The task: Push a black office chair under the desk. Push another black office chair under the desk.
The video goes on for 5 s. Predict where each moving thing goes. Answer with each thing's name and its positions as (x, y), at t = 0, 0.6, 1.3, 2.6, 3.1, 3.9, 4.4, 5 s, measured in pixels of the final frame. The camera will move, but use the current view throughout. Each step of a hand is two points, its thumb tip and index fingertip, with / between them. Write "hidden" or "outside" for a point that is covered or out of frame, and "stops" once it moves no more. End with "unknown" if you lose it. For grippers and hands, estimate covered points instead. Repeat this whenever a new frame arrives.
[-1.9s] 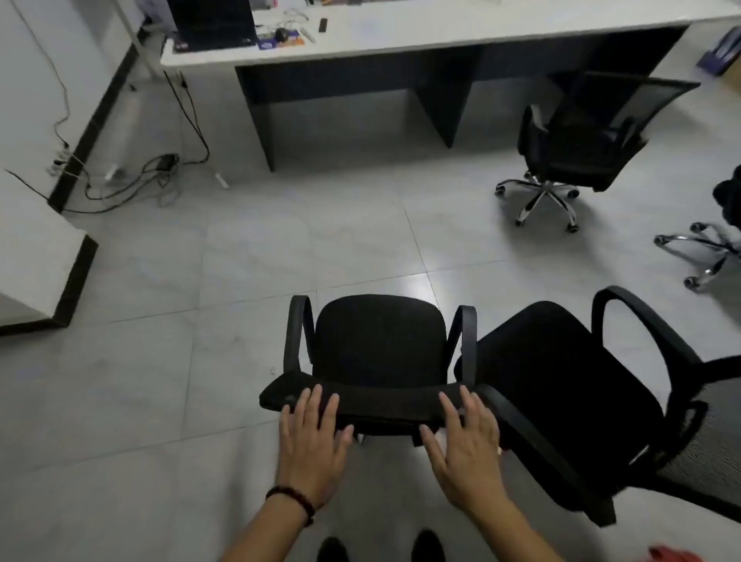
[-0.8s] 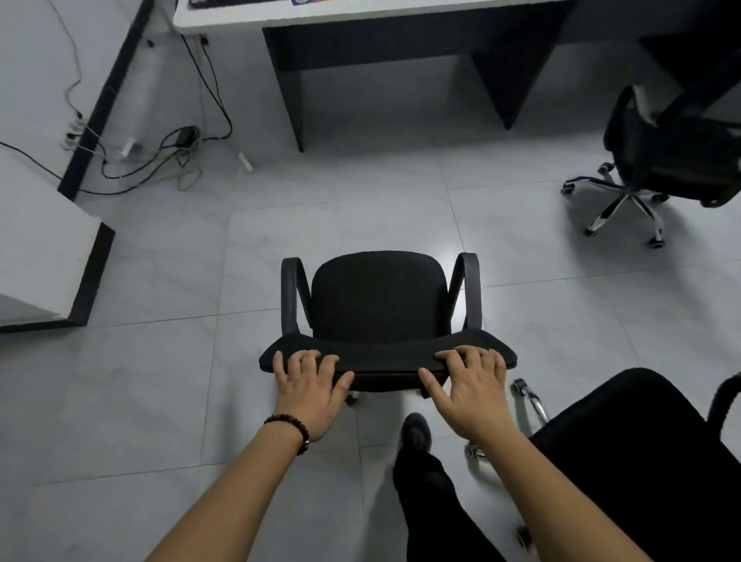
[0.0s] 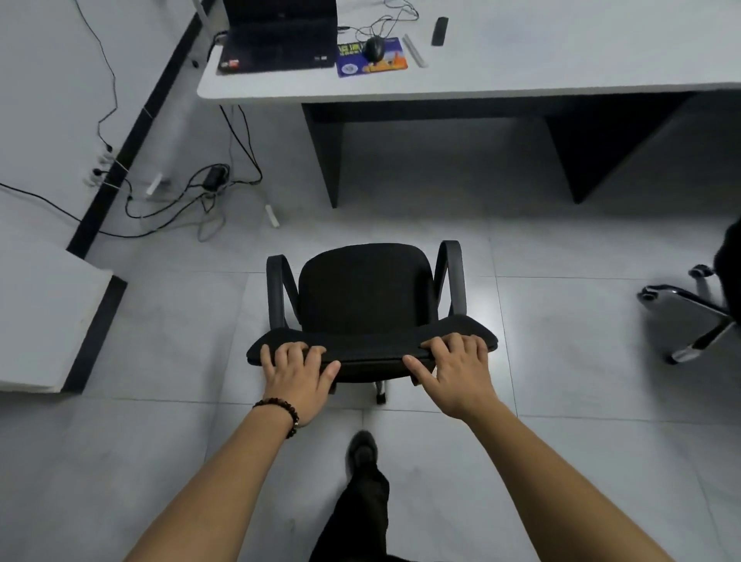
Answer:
black office chair: (368, 307) (375, 233) (378, 208) stops
left hand: (331, 359)/(320, 347) (347, 189)/(336, 192) (343, 141)/(335, 148) (312, 158)/(311, 150) (421, 212)/(436, 197) outside unknown
right hand: (413, 353)/(426, 346) (409, 183)/(421, 196) (396, 131)/(411, 150) (418, 192)/(444, 185) (485, 370)/(539, 388) outside unknown

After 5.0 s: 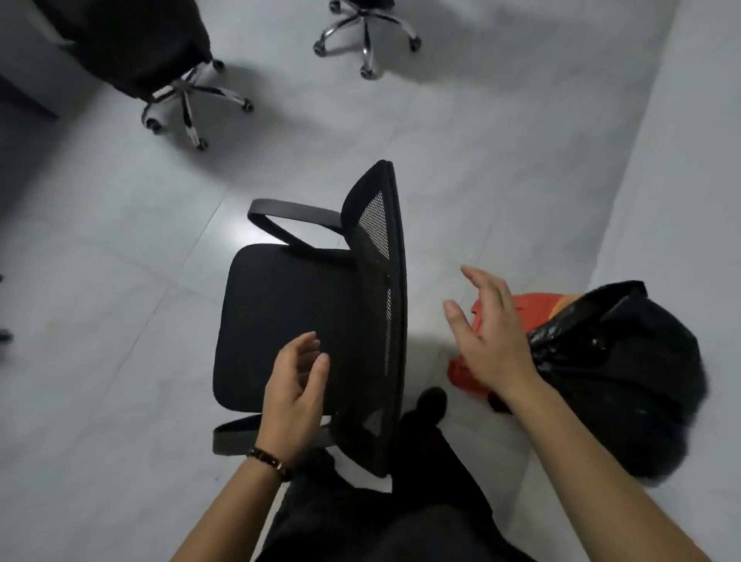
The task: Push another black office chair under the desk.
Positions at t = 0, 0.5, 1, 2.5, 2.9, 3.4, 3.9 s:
black office chair: (324, 324) (322, 311) (282, 321) (39, 222) (11, 158) outside outside
left hand: (324, 359)/(317, 336) (395, 365)/(368, 336) (271, 437)/(254, 422) outside outside outside outside
right hand: (451, 301)/(462, 269) (386, 272)/(371, 250) (304, 357)/(307, 312) outside outside outside outside

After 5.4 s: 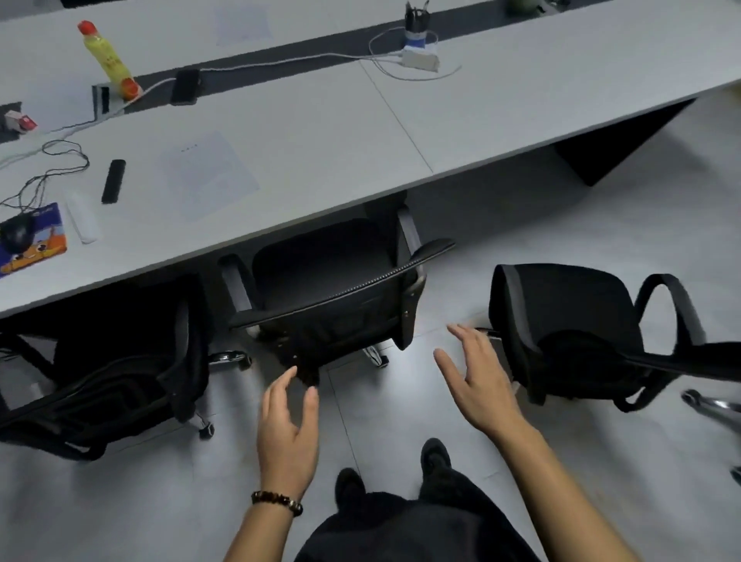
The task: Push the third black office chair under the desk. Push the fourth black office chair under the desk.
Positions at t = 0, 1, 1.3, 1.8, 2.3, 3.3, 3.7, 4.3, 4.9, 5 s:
black office chair: (579, 336) (579, 336) (583, 329) (575, 322) (552, 273) (520, 217) (521, 214) (531, 222) stops
left hand: (312, 390)/(298, 367) outside/(725, 407) (734, 365)/(686, 345) outside/(716, 354) (722, 267)/(668, 275) (629, 180)/(581, 198) (626, 185)/(585, 194) (714, 229)/(682, 221) outside outside
right hand: (439, 353)/(449, 327) outside outside outside outside/(717, 235) (655, 170)/(635, 175) (659, 170)/(638, 172) outside outside outside

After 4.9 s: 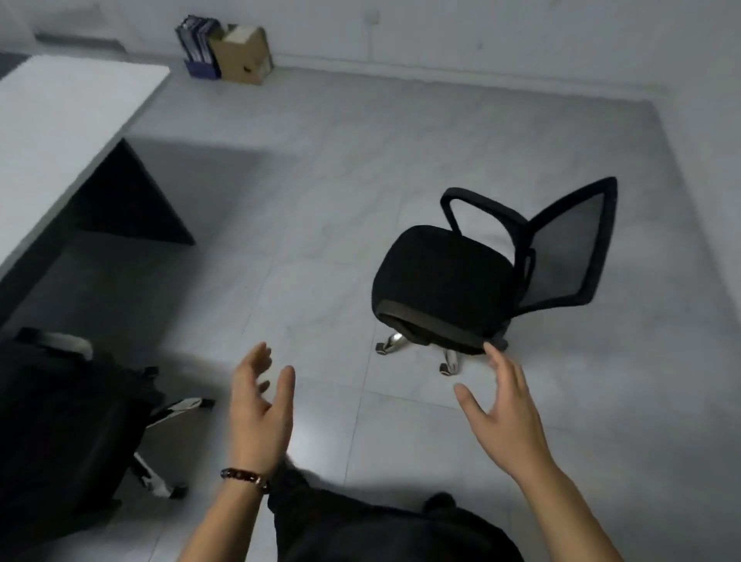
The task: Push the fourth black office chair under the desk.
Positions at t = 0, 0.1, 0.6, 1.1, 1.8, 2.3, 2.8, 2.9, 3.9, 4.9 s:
black office chair: (475, 284) (475, 284) (475, 284) (475, 284) (468, 275) (420, 267) (339, 259) (319, 258) (175, 270) (169, 269)
left hand: (291, 369)/(269, 344) (390, 375)/(367, 346) (595, 295)/(574, 273) (615, 184)/(589, 173) (596, 238)/(570, 260) (527, 223)/(504, 244) (409, 206)/(398, 229) (379, 200)/(368, 225) (156, 198)/(154, 227) (141, 190)/(140, 218)
right hand: (459, 384)/(485, 342) (537, 396)/(567, 357) (719, 332)/outside (681, 177)/(677, 156) (602, 203)/(569, 207) (534, 190)/(513, 196) (419, 172)/(408, 181) (388, 167)/(379, 177) (180, 167)/(187, 177) (164, 159)/(170, 168)

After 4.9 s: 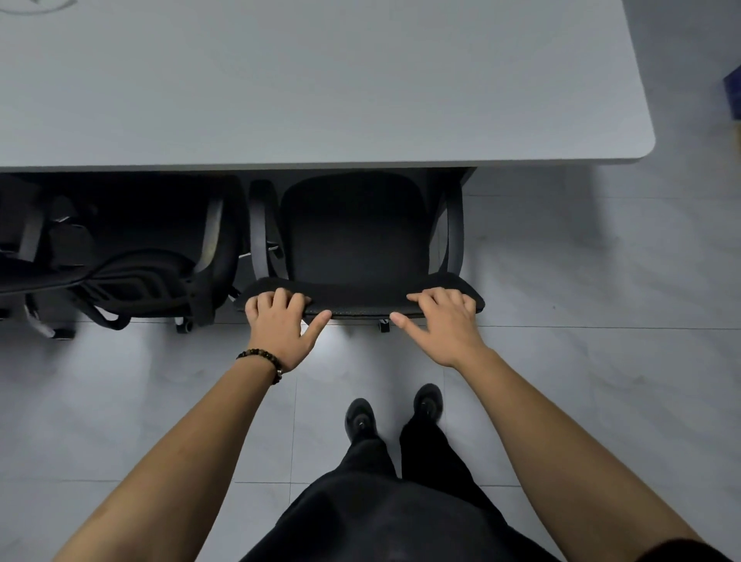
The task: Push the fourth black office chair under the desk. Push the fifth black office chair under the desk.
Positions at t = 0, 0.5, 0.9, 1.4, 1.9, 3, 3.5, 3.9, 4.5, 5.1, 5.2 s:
left hand: (325, 311)/(305, 306) (314, 334)/(296, 302) (403, 361)/(395, 322) (688, 203)/(675, 169) outside outside outside outside outside outside outside
right hand: (397, 312)/(411, 295) (430, 341)/(457, 298) (578, 441)/(619, 404) outside outside outside outside outside outside outside outside

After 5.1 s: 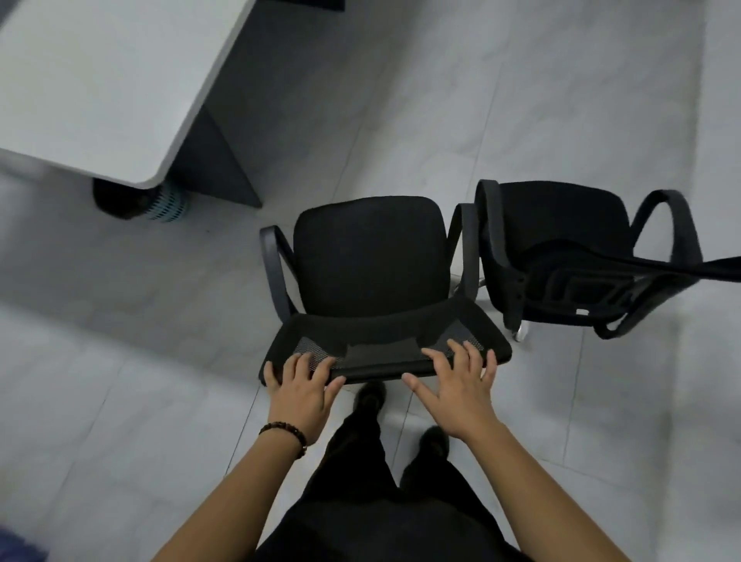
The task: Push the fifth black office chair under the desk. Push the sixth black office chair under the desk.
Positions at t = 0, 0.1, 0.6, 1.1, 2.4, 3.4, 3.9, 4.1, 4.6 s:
black office chair: (376, 284) (377, 277) (388, 210) (390, 139) (324, 96) (323, 93) (316, 94) stops
left hand: (337, 375)/(329, 361) (341, 367)/(331, 352) (376, 253)/(364, 249) (393, 127)/(374, 142) (378, 44)/(357, 67) (374, 40)/(355, 65) (349, 24)/(327, 32) outside (362, 33)/(362, 19)
right hand: (410, 372)/(427, 346) (414, 365)/(429, 340) (439, 235)/(450, 228) (439, 117)/(454, 123) outside/(389, 7) outside/(386, 5) outside outside (513, 92)/(548, 76)

